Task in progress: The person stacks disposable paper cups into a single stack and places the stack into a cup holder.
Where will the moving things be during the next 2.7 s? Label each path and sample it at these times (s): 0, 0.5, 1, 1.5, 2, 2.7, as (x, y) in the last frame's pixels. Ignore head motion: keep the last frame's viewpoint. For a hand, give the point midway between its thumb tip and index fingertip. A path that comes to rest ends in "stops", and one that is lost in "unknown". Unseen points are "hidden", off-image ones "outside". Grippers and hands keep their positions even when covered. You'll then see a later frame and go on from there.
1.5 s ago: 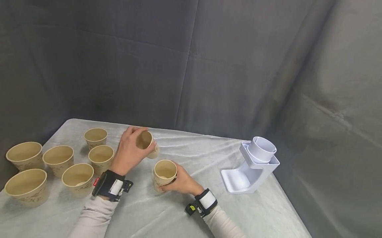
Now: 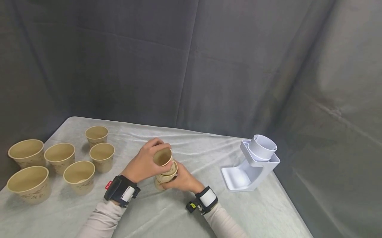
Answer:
tan paper cup: (164, 161) (167, 163) (170, 166) (170, 168) (170, 167) (166, 167)
left hand: (174, 155) (176, 157) (177, 161) (177, 162) (178, 160) (143, 136)

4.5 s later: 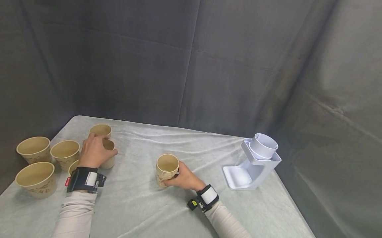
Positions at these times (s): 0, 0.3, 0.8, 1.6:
tan paper cup: (109, 153) (110, 151) (117, 144) (131, 137)
left hand: (118, 143) (120, 140) (122, 135) (137, 130)

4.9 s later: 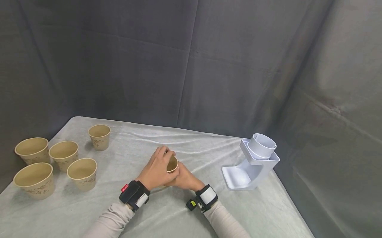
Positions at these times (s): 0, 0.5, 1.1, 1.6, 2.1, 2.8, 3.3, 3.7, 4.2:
tan paper cup: (83, 174) (83, 174) (83, 174) (83, 174) (83, 174) (94, 172) (101, 170) (119, 158) (141, 145)
left hand: (178, 159) (175, 152) (147, 145) (120, 152) (108, 160) (105, 163) (111, 160) (125, 149) (145, 138)

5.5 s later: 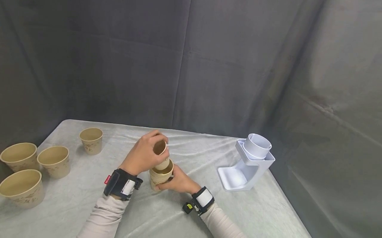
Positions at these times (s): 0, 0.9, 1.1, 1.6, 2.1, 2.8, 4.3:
tan paper cup: (161, 154) (166, 164) (167, 164) (168, 166) (168, 167) (162, 165) (162, 165)
left hand: (170, 147) (175, 157) (176, 157) (176, 162) (176, 162) (168, 153) (112, 134)

